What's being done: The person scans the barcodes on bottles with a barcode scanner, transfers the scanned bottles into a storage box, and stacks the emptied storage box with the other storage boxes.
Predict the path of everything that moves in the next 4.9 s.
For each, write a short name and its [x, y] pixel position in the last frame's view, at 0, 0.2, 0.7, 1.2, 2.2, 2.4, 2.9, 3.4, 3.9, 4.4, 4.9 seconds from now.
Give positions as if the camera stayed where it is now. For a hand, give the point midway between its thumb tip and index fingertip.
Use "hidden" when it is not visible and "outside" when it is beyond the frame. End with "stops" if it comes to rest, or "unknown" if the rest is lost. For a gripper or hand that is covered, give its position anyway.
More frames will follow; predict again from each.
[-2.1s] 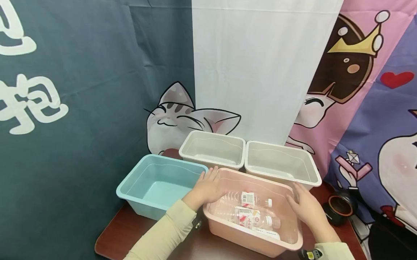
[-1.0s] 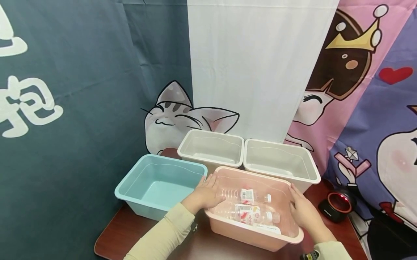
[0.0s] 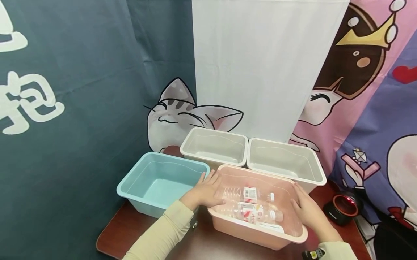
right hand: [293, 193] [291, 189] [281, 182] [270, 181] [261, 191] [258, 193] [252, 195] [251, 196] [252, 195] [253, 191] [255, 192]

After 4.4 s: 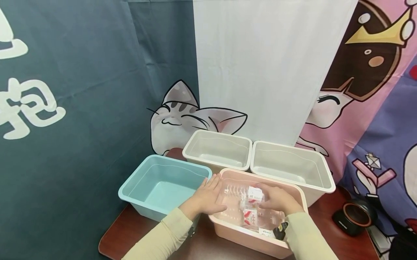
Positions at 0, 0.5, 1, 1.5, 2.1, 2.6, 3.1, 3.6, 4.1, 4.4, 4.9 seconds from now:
clear plastic bottle with red and white label: [251, 194] [252, 193] [254, 190] [255, 185] [258, 177] [259, 173] [260, 173] [268, 169] [269, 167] [267, 165] [275, 163]
right hand: [256, 196] [259, 197] [261, 196] [262, 193] [265, 187] [267, 184] [265, 178] [269, 176] [272, 175] [278, 172] [286, 168]

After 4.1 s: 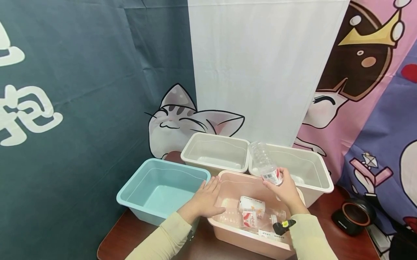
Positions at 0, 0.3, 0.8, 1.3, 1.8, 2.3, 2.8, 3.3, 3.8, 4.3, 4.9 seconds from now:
clear plastic bottle with red and white label: [267, 168] [265, 166] [273, 164] [278, 163] [280, 165] [283, 167] [286, 166] [287, 165] [300, 161] [317, 163] [339, 168]
right hand: [270, 176] [276, 173] [283, 169] [283, 168] [284, 170] [285, 171] [290, 168] [290, 166] [301, 163] [320, 165] [336, 172]

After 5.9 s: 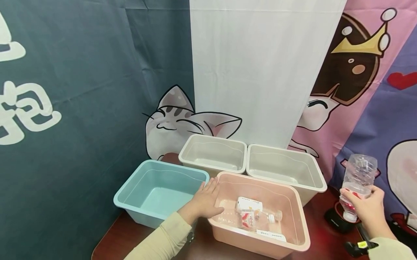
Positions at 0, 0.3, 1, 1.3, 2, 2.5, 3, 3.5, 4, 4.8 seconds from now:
clear plastic bottle with red and white label: [357, 186] [357, 191] [353, 202] [352, 206] [346, 212] [347, 214] [348, 214] [345, 216] [344, 216] [352, 200]
right hand: [355, 188] [360, 194] [355, 209] [353, 214] [349, 220] [352, 223] [356, 224] [354, 225] [354, 225] [361, 209]

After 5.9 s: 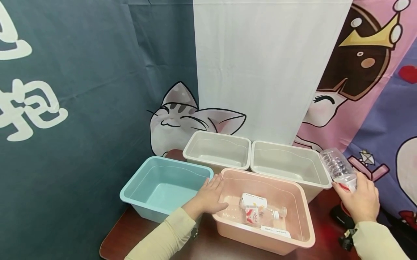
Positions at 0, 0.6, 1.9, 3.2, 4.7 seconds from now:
clear plastic bottle with red and white label: [343, 175] [330, 165] [283, 153] [257, 148] [230, 155]
right hand: [347, 180] [334, 170] [288, 159] [261, 151] [236, 158]

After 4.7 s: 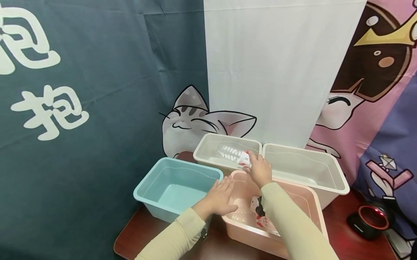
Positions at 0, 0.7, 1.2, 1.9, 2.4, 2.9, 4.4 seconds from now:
right hand: [246, 160] [241, 160] [239, 160] [238, 161] [240, 161] [247, 168] [268, 208]

